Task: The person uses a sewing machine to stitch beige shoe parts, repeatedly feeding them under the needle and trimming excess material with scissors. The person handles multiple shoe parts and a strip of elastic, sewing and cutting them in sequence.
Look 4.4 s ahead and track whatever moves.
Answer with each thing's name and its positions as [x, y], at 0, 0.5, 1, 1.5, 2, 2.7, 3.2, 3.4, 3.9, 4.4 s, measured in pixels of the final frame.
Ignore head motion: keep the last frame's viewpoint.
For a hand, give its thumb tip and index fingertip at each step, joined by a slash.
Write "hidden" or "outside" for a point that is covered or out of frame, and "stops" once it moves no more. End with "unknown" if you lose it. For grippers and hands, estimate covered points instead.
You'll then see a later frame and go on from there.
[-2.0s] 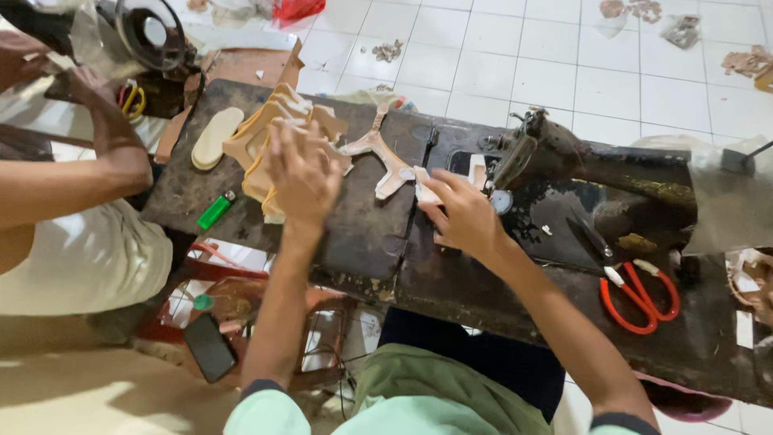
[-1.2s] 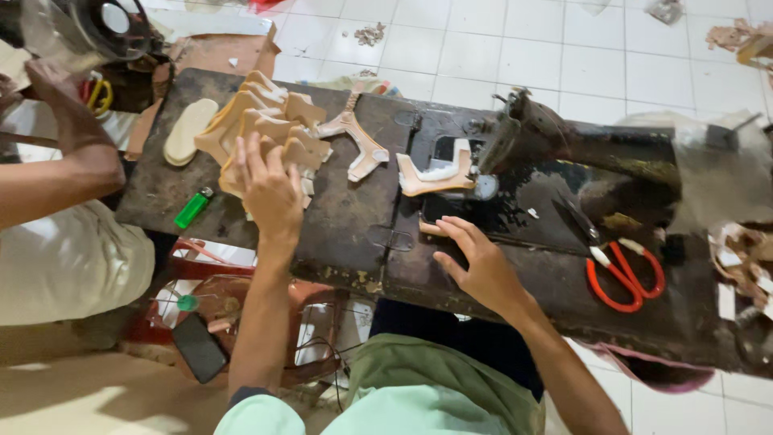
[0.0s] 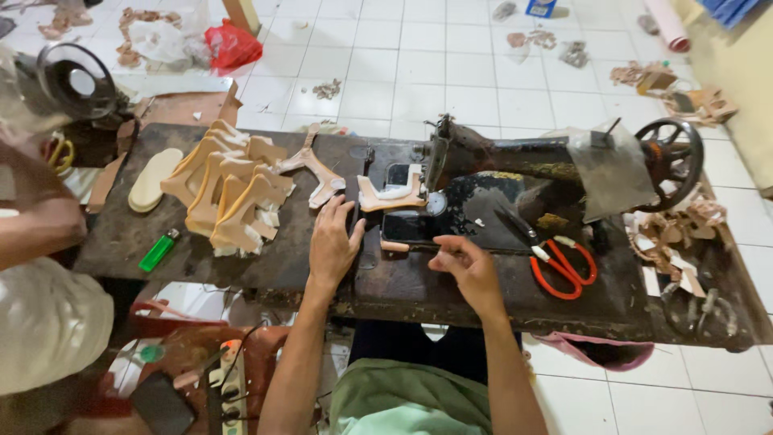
left hand: [361, 221]/[350, 202] [362, 231]/[350, 211] [362, 226]/[354, 210] [375, 224]/[362, 202] [379, 225]/[367, 203] [413, 219]/[403, 193] [425, 221]/[415, 202] [424, 221]/[414, 202] [484, 237]/[485, 228] [653, 285]/[659, 271]
right hand: [441, 253]/[436, 241] [446, 261]/[442, 250] [439, 256]/[437, 253] [448, 252]/[444, 250] [450, 252]/[446, 250] [455, 250]/[453, 246] [482, 235]/[496, 214] [491, 240]/[490, 232] [550, 278]/[545, 271] outside

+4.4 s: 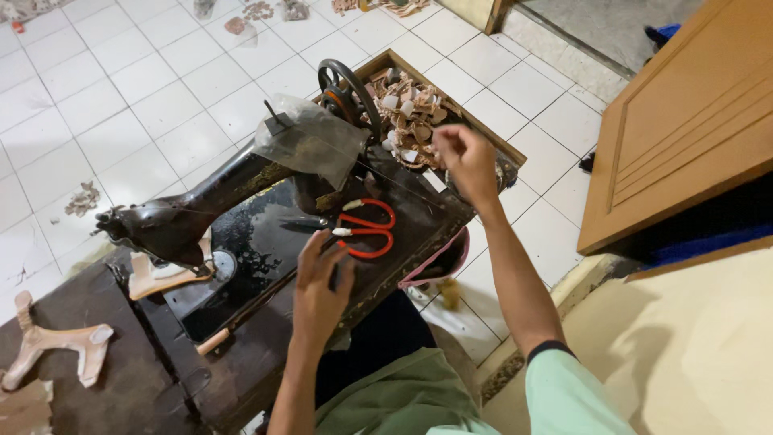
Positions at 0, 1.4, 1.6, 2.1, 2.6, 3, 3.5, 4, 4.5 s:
red-handled scissors: [342, 225] [342, 225] [342, 225] [342, 225] [328, 254] [320, 338] [325, 276] [309, 261] [311, 254]
beige braided strap with rounded tab: hidden hidden [372, 91] [281, 296] [149, 366] [151, 394] [142, 359] [155, 360] [128, 362]
left hand: [351, 261]/[344, 247] [313, 271]/[309, 264] [304, 281]/[299, 273] [271, 308]/[291, 290] [135, 375]/[142, 343] [140, 401]/[137, 368] [130, 377]/[134, 356] [156, 370]/[148, 352] [134, 378]/[120, 360]
right hand: [436, 135]/[435, 136] [371, 110]/[371, 109] [375, 83]/[368, 84] [316, 324]/[298, 321] [270, 319]/[265, 280] [192, 428]/[211, 402] [249, 343]/[256, 306] [218, 326]/[213, 307] [142, 363]/[138, 352]

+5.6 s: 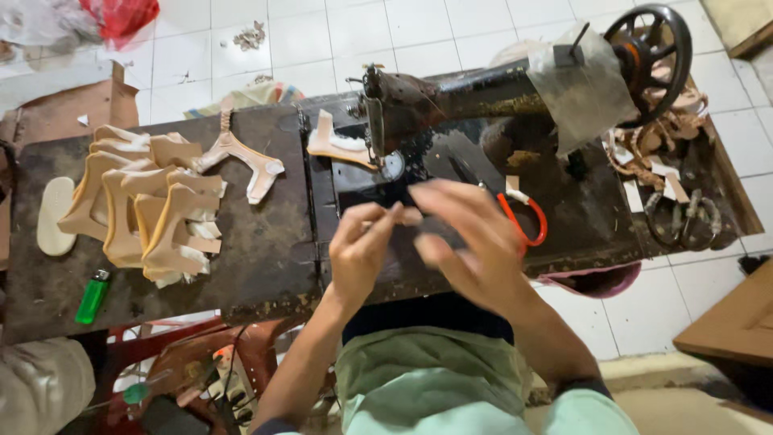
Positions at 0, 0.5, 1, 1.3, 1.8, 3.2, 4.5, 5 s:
beige Y-shaped shoe upper with white lining: [338, 146] [353, 158] [355, 166] [356, 166] [356, 164] [354, 162] [355, 159] [352, 155]
beige braided strap with rounded tab: [402, 216] [415, 179] [386, 168] [378, 156] [379, 153] [396, 151] [392, 149] [392, 146]
left hand: [396, 221]/[396, 206] [353, 160]/[344, 144] [369, 194]/[364, 177] [362, 187]/[361, 172] [363, 183]/[362, 165] [357, 190]/[369, 157] [360, 193]/[368, 151] [362, 175]/[373, 152]
right hand: [433, 241]/[433, 202] [421, 184]/[418, 177] [400, 165]/[397, 160] [387, 152]/[390, 149] [388, 147]/[388, 143] [611, 76]/[614, 72] [396, 154]/[398, 144] [399, 150]/[398, 143]

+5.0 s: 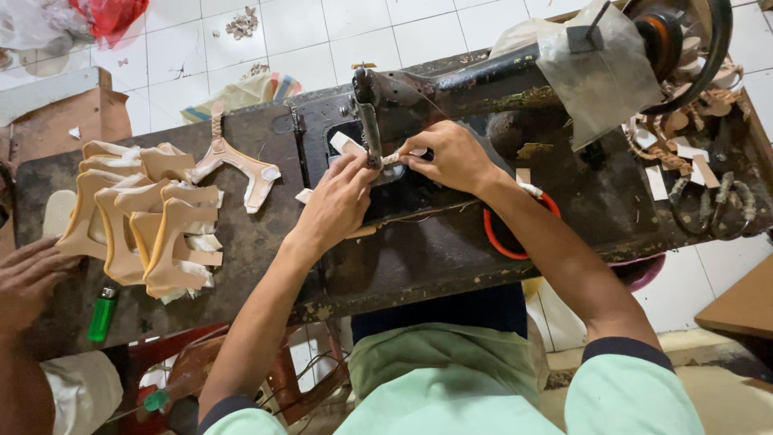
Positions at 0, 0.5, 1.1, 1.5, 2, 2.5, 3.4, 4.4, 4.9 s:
beige Y-shaped shoe upper with white lining: [355, 155] [356, 153] [395, 212] [399, 201] [405, 201] [419, 201] [402, 194] [401, 209] [396, 198]
beige braided strap with rounded tab: [396, 157] [396, 157] [373, 149] [353, 143] [359, 143] [367, 144] [353, 141] [347, 161] [342, 151]
small beige rectangular patch: [523, 175] [523, 175] [523, 175] [523, 175] [523, 175] [523, 175] [523, 175] [482, 174] [407, 166]
black sewing machine handwheel: [676, 43] [676, 43] [676, 43] [663, 30] [669, 34] [667, 42] stops
left hand: [366, 191]/[376, 167] [367, 192]/[377, 170] [366, 188]/[352, 175] [365, 195]/[363, 176] [370, 202]/[372, 179] [379, 195]/[375, 185] [368, 190]/[362, 177] [362, 207]/[359, 188] [360, 200]/[356, 176]
right hand: [405, 161]/[403, 153] [405, 161]/[404, 152] [391, 114]/[380, 88] [692, 12]/outside [697, 3]/outside outside outside [478, 185]/[488, 181] [405, 170]/[403, 166]

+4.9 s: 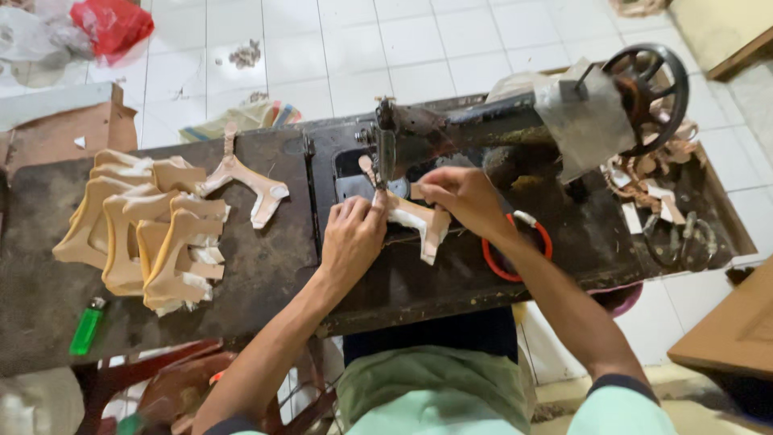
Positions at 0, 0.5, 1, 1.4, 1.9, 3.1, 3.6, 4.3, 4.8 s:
beige Y-shaped shoe upper with white lining: [417, 216] [409, 211] [415, 216] [412, 215] [418, 214] [410, 217] [395, 220] [414, 213] [419, 202]
beige braided strap with rounded tab: [370, 172] [368, 164] [372, 167] [372, 163] [379, 159] [364, 170] [362, 163] [377, 157] [376, 150]
small beige rectangular patch: [417, 191] [393, 186] [388, 194] [387, 192] hidden hidden hidden hidden hidden
left hand: [383, 217]/[381, 195] [383, 209]/[374, 210] [386, 212]/[378, 206] [384, 213]/[383, 200] [384, 231]/[389, 197] [374, 223]/[376, 208] [361, 221]/[364, 203] [380, 215]/[382, 198] [383, 200]/[384, 192]
right hand: [426, 192]/[422, 189] [393, 187]/[402, 183] [392, 187]/[412, 187] [392, 187]/[412, 190] unknown

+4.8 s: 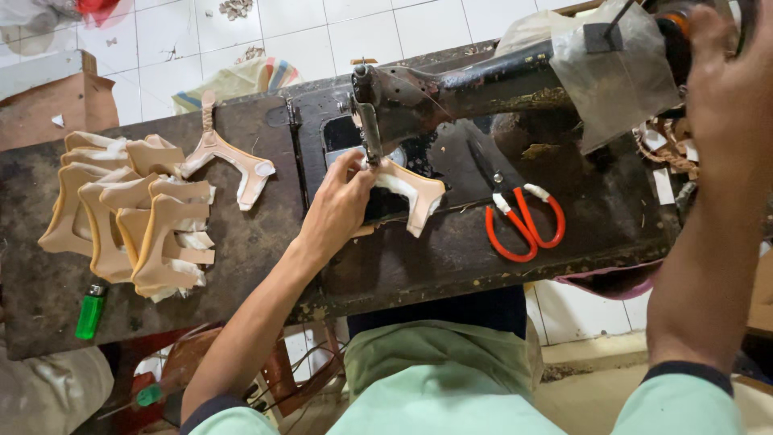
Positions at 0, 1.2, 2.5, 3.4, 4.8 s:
beige Y-shaped shoe upper with white lining: [409, 185] [399, 159] [393, 170] [395, 171] [339, 149]
beige braided strap with rounded tab: [358, 126] [332, 174] [353, 173] [356, 177] [373, 207]
left hand: [369, 184]/[369, 176] [383, 205]/[369, 201] [367, 172]/[357, 153] [368, 173]/[361, 156] [373, 198]/[354, 158]
right hand: [725, 40]/[714, 54] [396, 120]/[374, 64] [407, 145]/[419, 143] [409, 146]/[420, 146] [398, 132]/[390, 103]

